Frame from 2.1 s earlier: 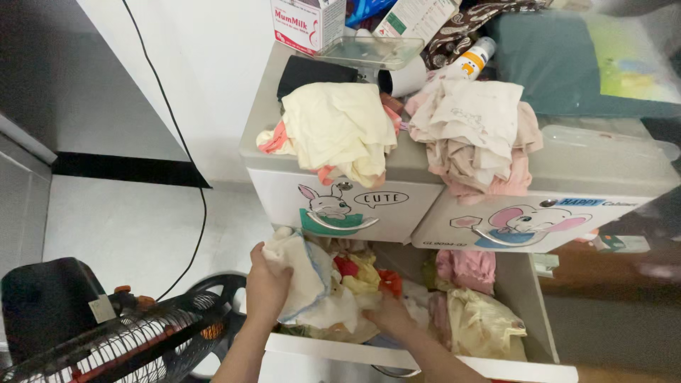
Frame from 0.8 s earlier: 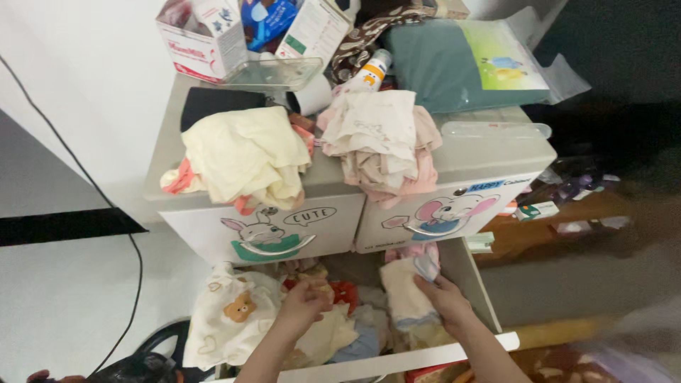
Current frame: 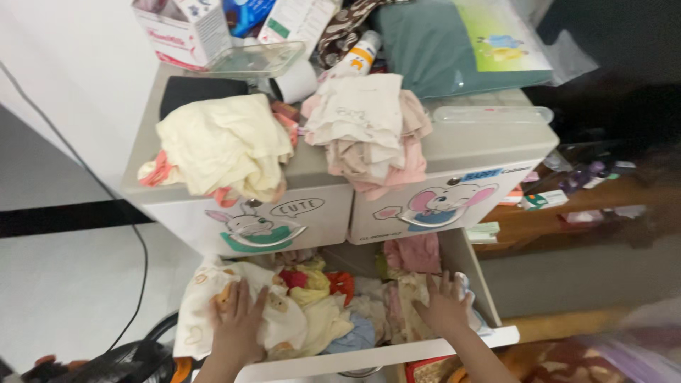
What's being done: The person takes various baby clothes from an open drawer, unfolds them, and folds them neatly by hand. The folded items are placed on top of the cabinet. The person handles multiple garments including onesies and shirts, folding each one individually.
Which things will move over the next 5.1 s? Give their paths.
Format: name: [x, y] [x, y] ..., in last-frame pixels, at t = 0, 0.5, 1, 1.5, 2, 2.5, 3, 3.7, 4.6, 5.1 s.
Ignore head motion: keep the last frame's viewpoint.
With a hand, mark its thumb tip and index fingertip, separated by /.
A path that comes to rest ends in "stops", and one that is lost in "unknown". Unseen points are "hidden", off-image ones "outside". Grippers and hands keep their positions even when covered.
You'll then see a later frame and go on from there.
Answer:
white cloth with blue trim: [466, 303] [447, 302] stops
white bear-print garment: [236, 309] [216, 305] [223, 309] [306, 294] [393, 264] [357, 256] [360, 249] [370, 266] stops
cream pants with peach cuffs: [323, 321] [323, 321] [323, 321] [323, 321] [323, 321] [323, 321] [318, 309] [307, 311] [319, 291] [289, 306]
left hand: [263, 352]/[263, 287] [246, 323]/[243, 297] [223, 295]/[218, 293] [315, 291]/[325, 288] [293, 293]/[293, 287] [296, 307]/[297, 297] [303, 319]/[291, 287] [288, 319]/[276, 293] [284, 298]/[314, 301] [284, 291]/[316, 275]
right hand: [414, 305]/[431, 275] [297, 305]/[303, 296] [273, 299]/[287, 292] [346, 287]/[324, 294] [403, 262]/[395, 260] [365, 248]/[360, 244] [360, 249]/[376, 244] [316, 294]/[323, 262] [327, 339]/[328, 328] [354, 321]/[361, 290]

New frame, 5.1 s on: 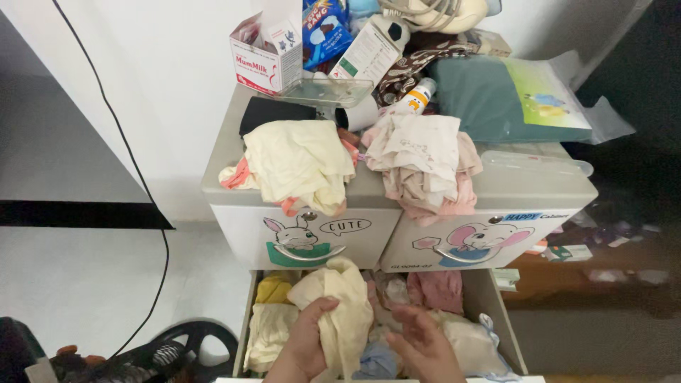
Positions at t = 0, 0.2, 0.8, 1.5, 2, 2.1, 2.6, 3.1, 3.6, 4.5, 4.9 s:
cream pants with peach cuffs: [340, 311] [345, 308] [425, 296] [376, 215] [391, 249] [390, 257] [377, 261] [361, 202] [309, 147] [303, 156] [303, 156]
yellow cartoon-print shorts: [336, 304] [336, 304] [336, 304] [336, 304] [336, 304] [336, 304] [336, 304] [336, 304] [336, 304] [335, 339] [343, 303]
left hand: [335, 297]/[363, 287] [331, 277]/[363, 274] [404, 351]/[420, 336] [352, 194]/[354, 183] [388, 224]/[398, 203] [385, 231]/[397, 210] [344, 307]/[385, 302] [356, 193]/[358, 175] [299, 143]/[242, 101] [370, 270]/[355, 274] [330, 328]/[329, 292]
right hand: [390, 338]/[396, 310] [386, 337]/[396, 293] [370, 315]/[368, 267] [520, 249]/[481, 240] [390, 287]/[391, 241] [396, 278]/[379, 247] [373, 261]/[360, 224] [383, 153]/[367, 144] [399, 179]/[382, 176] [349, 346]/[351, 340] [368, 310]/[361, 311]

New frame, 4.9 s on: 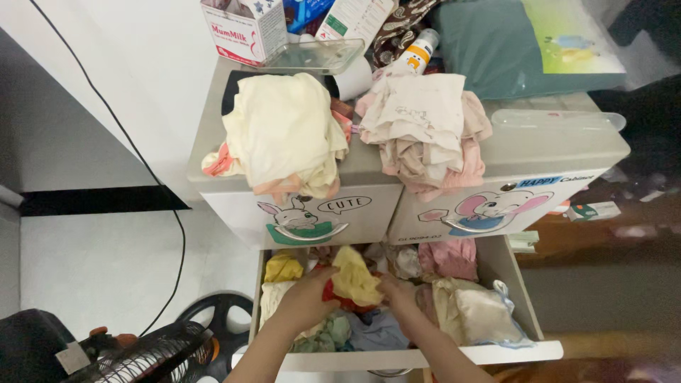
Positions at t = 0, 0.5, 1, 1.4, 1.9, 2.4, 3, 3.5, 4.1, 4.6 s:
yellow cartoon-print shorts: [354, 277] [413, 292] [412, 275] [394, 299] [428, 290] [427, 298] [421, 267] [447, 306] [430, 291] [467, 286]
left hand: [338, 306]/[336, 270] [405, 290]/[408, 259] [424, 246]/[406, 236] [429, 251]/[433, 246] [392, 283]/[378, 274] [386, 257]/[367, 255] [373, 202]/[358, 197] [416, 245]/[412, 205] [388, 228]/[399, 227] [371, 224]/[349, 217]
right hand: [379, 284]/[372, 285] [443, 270]/[419, 261] [437, 306]/[441, 273] [417, 303]/[431, 273] [465, 258]/[486, 265] [477, 250]/[505, 258] [481, 237]/[505, 238] [465, 239]/[456, 213] [480, 270]/[506, 258] [531, 225]/[547, 246]

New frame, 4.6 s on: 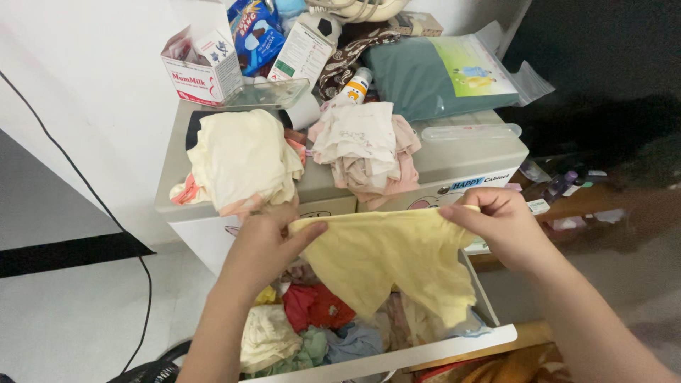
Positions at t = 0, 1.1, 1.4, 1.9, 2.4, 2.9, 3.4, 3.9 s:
yellow cartoon-print shorts: [388, 255] [377, 261] [395, 257] [395, 237] [396, 249] [368, 297] [360, 271] [362, 261]
left hand: [320, 226]/[302, 224] [369, 240]/[377, 195] [346, 243]/[343, 238] [356, 258]/[341, 236] [385, 303]/[393, 281] [352, 268]/[366, 262] [357, 266]/[364, 246] [355, 265]/[363, 245]
right hand: [448, 213]/[462, 229] [377, 231]/[373, 199] [387, 212]/[387, 205] [416, 198]/[413, 197] [396, 183]/[394, 182] [400, 235]/[403, 256] [405, 243]/[370, 253] [409, 236]/[371, 244]

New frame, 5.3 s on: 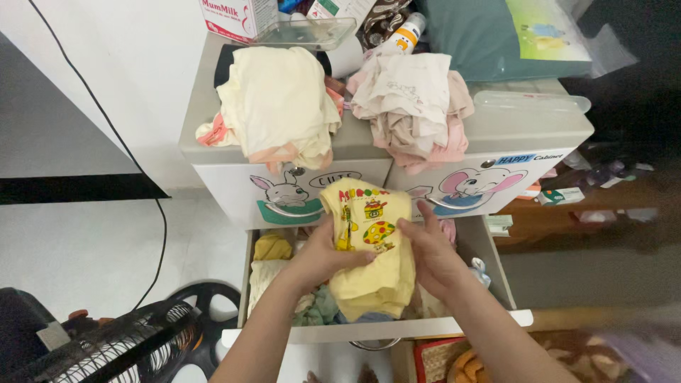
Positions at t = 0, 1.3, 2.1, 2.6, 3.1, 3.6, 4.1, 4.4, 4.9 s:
yellow cartoon-print shorts: [370, 247] [278, 251] [276, 264] stops
orange patterned shorts: hidden [345, 259] [371, 237] [401, 239] [433, 240] [428, 260] [424, 219] [425, 233] [408, 240]
left hand: [372, 259]/[365, 223] [271, 259]/[247, 235] [366, 265]/[342, 221] [384, 238]/[374, 222] [413, 260]/[415, 219] [391, 239]/[404, 232] [377, 202]/[375, 195] [405, 209]/[397, 216] [403, 239]/[409, 224]
right hand: [401, 224]/[412, 201] [349, 300]/[347, 286] [405, 243]/[395, 236] [449, 252]/[449, 240] [426, 255]/[427, 238] [459, 237]/[464, 229] [445, 224]/[450, 219] [427, 216]/[433, 214] [409, 235]/[413, 188]

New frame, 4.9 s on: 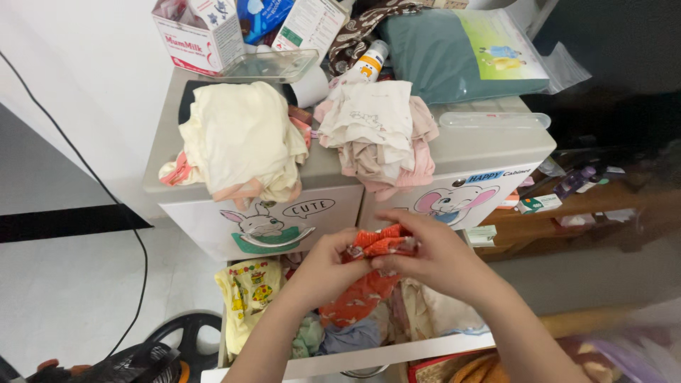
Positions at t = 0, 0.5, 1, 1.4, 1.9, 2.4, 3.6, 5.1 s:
orange patterned shorts: [367, 274] [382, 251] [316, 306] [326, 301] [288, 279] [249, 295] [251, 279] [239, 283]
pale pinkish-white garment: [375, 300] [375, 300] [375, 300] [375, 300] [375, 300] [375, 300] [375, 300] [356, 253]
left hand: [377, 265]/[383, 249] [347, 265]/[358, 271] [309, 255]/[339, 249] [334, 270]/[362, 274] [219, 272]/[275, 263] [241, 270]/[233, 258] [275, 301]/[267, 260] [353, 251]/[358, 243]
right hand: [379, 262]/[381, 214] [386, 217]/[389, 206] outside/[300, 380] [339, 269]/[339, 248] [331, 259]/[323, 255] [266, 326]/[265, 330] [284, 296]/[281, 300] [398, 215]/[391, 208]

